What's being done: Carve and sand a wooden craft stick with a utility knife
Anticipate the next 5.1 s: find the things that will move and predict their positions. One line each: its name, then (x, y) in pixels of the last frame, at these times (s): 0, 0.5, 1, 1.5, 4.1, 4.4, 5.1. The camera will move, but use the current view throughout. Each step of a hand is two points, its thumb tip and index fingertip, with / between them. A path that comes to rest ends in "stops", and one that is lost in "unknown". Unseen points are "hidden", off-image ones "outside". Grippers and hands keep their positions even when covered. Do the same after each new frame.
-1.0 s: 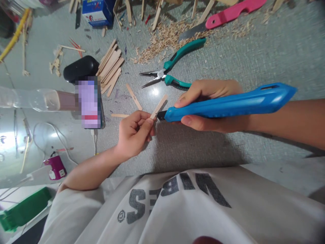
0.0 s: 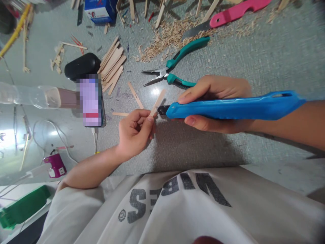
wooden craft stick: (157, 104) (156, 103) (160, 105) (161, 107) (165, 109) stops
blue utility knife: (230, 108) (231, 109) (231, 110) (230, 106) hidden (219, 109) (211, 113)
left hand: (159, 113)/(155, 119) (157, 112)/(155, 118) (158, 113)/(156, 119) (158, 116)/(157, 123) (155, 117)/(157, 124) (155, 118)/(158, 126) (154, 119)/(157, 127)

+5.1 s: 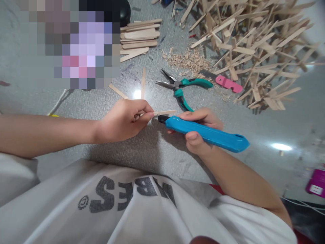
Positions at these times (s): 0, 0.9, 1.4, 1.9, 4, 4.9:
wooden craft stick: (163, 113) (158, 111) (158, 110) (158, 109) (161, 104) (154, 91)
blue utility knife: (203, 132) (201, 128) (201, 127) (201, 127) hidden (155, 111)
left hand: (149, 114)/(146, 122) (147, 116)/(142, 125) (146, 116)/(143, 124) (146, 116)/(144, 123) (150, 110)/(146, 113) (150, 101)/(141, 108)
right hand: (183, 136)/(182, 121) (171, 120)/(171, 118) stops

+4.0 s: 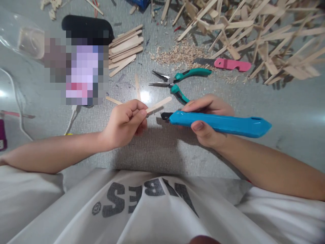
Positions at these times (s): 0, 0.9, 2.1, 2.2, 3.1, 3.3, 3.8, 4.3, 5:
wooden craft stick: (158, 105) (144, 97) (167, 139) (168, 153) (155, 109) (154, 108) (154, 107) (157, 111) (159, 110)
blue utility knife: hidden (155, 113) (136, 94) stops
pink-handled folding knife: (224, 64) (224, 64) (215, 63) (218, 62) (214, 91) (180, 116) (170, 141) (173, 152) (172, 145)
left hand: (148, 113)/(146, 117) (140, 107)/(137, 114) (154, 137)/(154, 139) (155, 146)/(158, 149) (155, 118)/(145, 122) (155, 117)/(145, 120) (155, 116)/(141, 122) (154, 123)/(146, 128) (157, 122)/(145, 128)

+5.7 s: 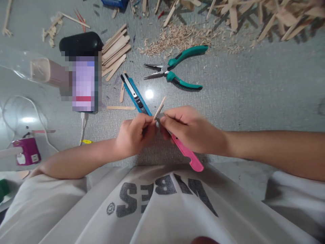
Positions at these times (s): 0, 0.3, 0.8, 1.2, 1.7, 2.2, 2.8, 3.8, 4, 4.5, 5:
pink-handled folding knife: (181, 146) (179, 140) (182, 136) (181, 126) (184, 133) (182, 132) (181, 133) (184, 132) (183, 133) (181, 137) (182, 138)
left hand: (155, 122)/(151, 127) (156, 115)/(150, 123) (155, 114)/(149, 123) (155, 112)/(149, 122) (155, 109)/(149, 119) (155, 111)/(151, 119) (157, 113)/(153, 121) (159, 115)/(155, 120) (159, 114)/(152, 122) (158, 115)/(151, 123) (163, 118)/(151, 124)
right hand: (156, 119)/(167, 138) (152, 118)/(168, 134) (154, 120)/(175, 130) (157, 122)/(178, 124) (154, 116)/(173, 129) (158, 116)/(175, 129) (160, 120)/(179, 129) (156, 110)/(175, 117) (154, 107)/(175, 117) (152, 109)/(173, 119) (150, 111)/(173, 123)

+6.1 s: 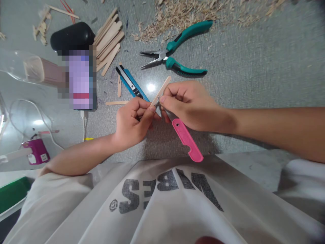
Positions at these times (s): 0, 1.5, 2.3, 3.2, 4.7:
left hand: (159, 104)/(152, 115) (164, 108)/(147, 115) (166, 108)/(149, 116) (165, 108)/(151, 116) (161, 107)/(150, 113)
right hand: (148, 103)/(168, 115) (153, 107)/(167, 114) (154, 106)/(169, 112) (151, 107)/(175, 114) (150, 108)/(168, 115)

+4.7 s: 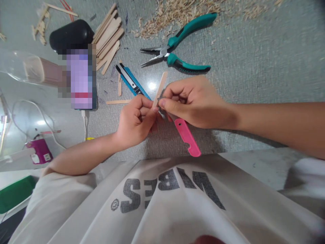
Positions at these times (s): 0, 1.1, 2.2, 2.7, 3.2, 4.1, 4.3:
right hand: (151, 107)/(170, 114) (151, 106)/(171, 113) (151, 106)/(171, 113) (155, 110)/(169, 115) stops

